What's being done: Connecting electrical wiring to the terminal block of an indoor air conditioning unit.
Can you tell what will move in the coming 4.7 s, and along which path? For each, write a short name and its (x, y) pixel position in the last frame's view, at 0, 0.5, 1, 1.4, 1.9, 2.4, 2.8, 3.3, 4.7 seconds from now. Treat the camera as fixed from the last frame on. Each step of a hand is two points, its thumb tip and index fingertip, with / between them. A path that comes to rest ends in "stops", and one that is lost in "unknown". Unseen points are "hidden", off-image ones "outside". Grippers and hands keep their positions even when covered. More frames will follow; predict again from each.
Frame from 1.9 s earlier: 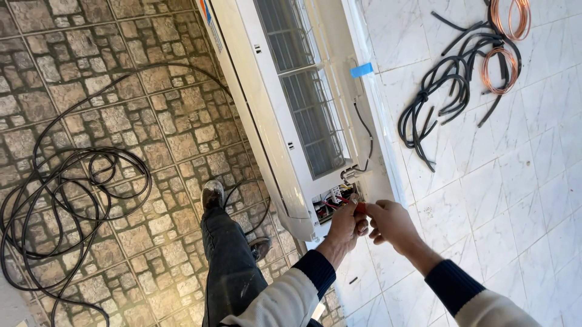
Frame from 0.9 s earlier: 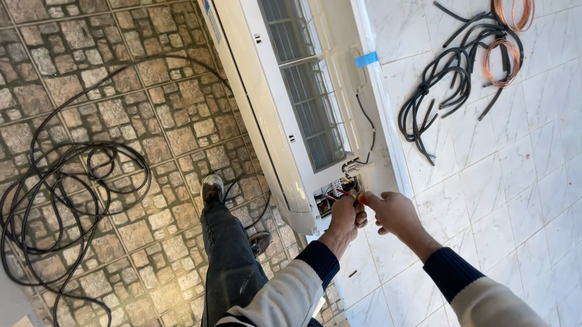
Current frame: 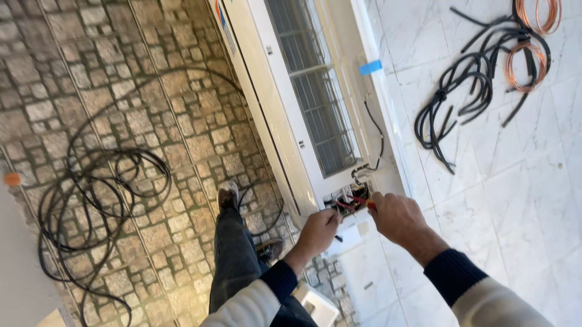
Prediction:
red and yellow screwdriver: (370, 205) (376, 250) (364, 217) (361, 208) (359, 201) (362, 220) (354, 207) (348, 219) (352, 197)
thin electrical wire ends: (340, 206) (338, 201) (345, 200) (341, 199) (339, 200) (343, 197) (340, 198) (344, 197) (338, 192)
left hand: (338, 214)/(342, 223) (336, 205)/(337, 198) (346, 199)/(342, 200) (341, 197)/(338, 200) (334, 206)/(335, 206) (335, 205)/(338, 205) (336, 204)/(339, 204) (340, 207)/(340, 202) (337, 202)/(338, 197)
right hand: (370, 207)/(380, 204) (362, 254)/(357, 252) (356, 219)/(361, 213) (352, 210)/(357, 210) (347, 203)/(347, 206) (358, 218)/(365, 213) (343, 214)/(345, 209) (348, 221)/(354, 215) (350, 203)/(357, 193)

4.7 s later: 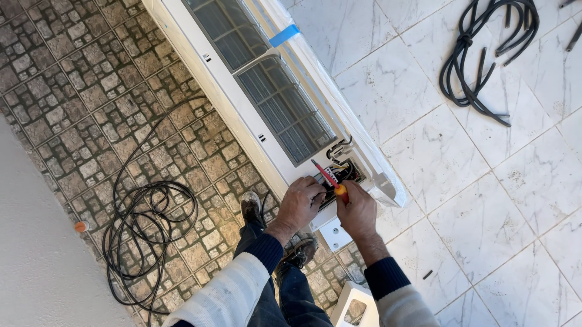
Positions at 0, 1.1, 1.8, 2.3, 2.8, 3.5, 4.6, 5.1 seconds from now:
red and yellow screwdriver: (338, 188) (375, 239) (362, 221) (345, 192) (340, 189) (329, 183) (332, 181) (333, 181)
thin electrical wire ends: (322, 186) (317, 179) (318, 178) (318, 178) stops
left hand: (322, 197)/(323, 192) (321, 189)/(315, 188) (320, 188)/(317, 184) stops
right hand: (338, 194)/(343, 183) (365, 246)/(375, 244) (363, 235)/(382, 227) (346, 202)/(354, 188) (345, 200)/(350, 189) (329, 188)/(334, 171) (327, 188)/(333, 170) (333, 184)/(343, 176)

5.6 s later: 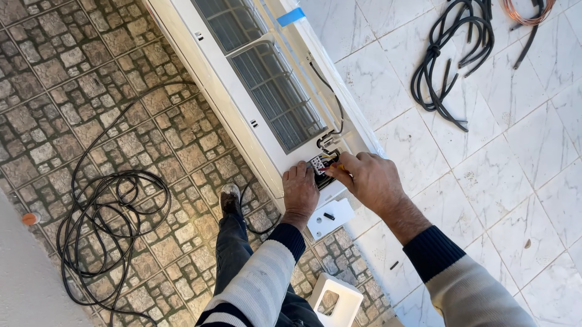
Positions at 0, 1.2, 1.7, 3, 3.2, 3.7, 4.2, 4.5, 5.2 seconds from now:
red and yellow screwdriver: (333, 170) (334, 173) (338, 169) (330, 173) (329, 172) (325, 170) (327, 176) (324, 175) (323, 179)
thin electrical wire ends: (310, 166) (310, 168) (309, 168) (308, 170) (307, 172) (304, 170) (296, 180) (297, 182) hidden
left hand: (311, 178)/(309, 171) (310, 179)/(308, 171) (311, 179)/(307, 171) (310, 180)/(307, 173) (309, 180)/(307, 173) (311, 188)/(305, 175) (294, 183)/(291, 177) (291, 188)/(289, 176) (320, 183)/(324, 178)
right hand: (334, 175)/(347, 164) (333, 180)/(348, 171) (329, 182)/(337, 159) (332, 173)/(341, 174) (327, 176)/(340, 170) (328, 164)/(344, 177) (333, 181)/(339, 184) (327, 173)/(336, 182) (321, 183)/(339, 181)

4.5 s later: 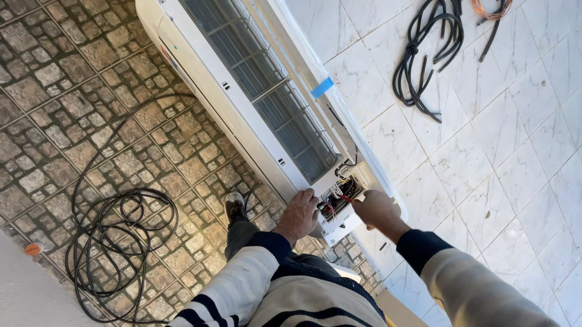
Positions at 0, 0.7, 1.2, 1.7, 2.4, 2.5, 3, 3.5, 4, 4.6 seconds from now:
red and yellow screwdriver: (352, 202) (350, 204) (348, 206) (343, 204) (353, 201) (356, 200) (435, 278) (419, 276) hidden hidden
thin electrical wire ends: (324, 205) hidden hidden hidden hidden hidden (333, 202) (337, 207) stops
left hand: (319, 212)/(315, 199) (346, 207)/(348, 201) (343, 205)/(344, 201) (336, 205)/(340, 200) (336, 202)/(336, 197) (336, 204)/(336, 197) (331, 215)/(328, 211) (339, 211)/(338, 208) stops
right hand: (356, 200)/(364, 207) (350, 209)/(364, 204) (351, 210)/(351, 211) (348, 207)/(351, 206) (352, 199)/(361, 205) (354, 198)/(364, 206) (442, 281)/(445, 274) (411, 260)/(411, 255) (351, 217)/(354, 214) (353, 222)/(359, 218)

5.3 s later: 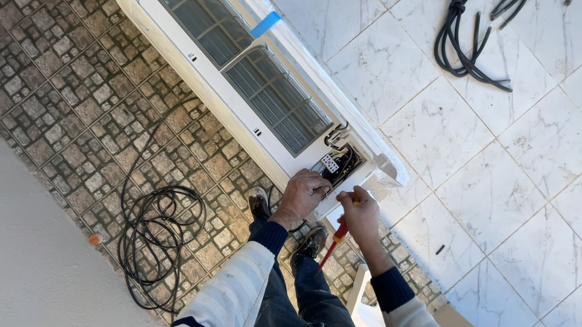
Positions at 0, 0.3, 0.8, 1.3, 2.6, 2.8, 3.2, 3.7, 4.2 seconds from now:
red and yellow screwdriver: (339, 234) (338, 234) (336, 234) hidden (362, 270) (370, 284) (373, 294) (373, 301) (378, 301)
thin electrical wire ends: (323, 180) (326, 182) (324, 178) (324, 179) (313, 169) stops
left hand: (324, 189)/(327, 187) (325, 191)/(328, 187) (324, 189)/(327, 187) (324, 187)/(326, 183) (320, 180)/(316, 182) stops
right hand: (342, 195)/(340, 193) (333, 196)/(340, 195) (340, 192)/(339, 192) (336, 187)/(339, 186) (351, 220)/(354, 223) (359, 232)/(358, 237) (368, 240)/(364, 244) (378, 270)/(375, 269) (384, 290)/(378, 266)

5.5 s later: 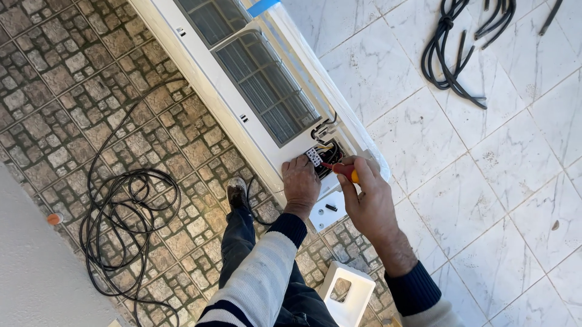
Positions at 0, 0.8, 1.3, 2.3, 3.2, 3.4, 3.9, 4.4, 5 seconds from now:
red and yellow screwdriver: (344, 170) (331, 159) (330, 161) (326, 163) (326, 162) (327, 165) stops
right hand: (340, 176)/(347, 163) (329, 166)/(328, 154) (325, 169)/(330, 155) (321, 174)/(322, 153) (324, 169)/(329, 158) (320, 176)/(334, 159) (317, 175)/(324, 155) (324, 169)/(326, 156) (330, 170)/(345, 167)

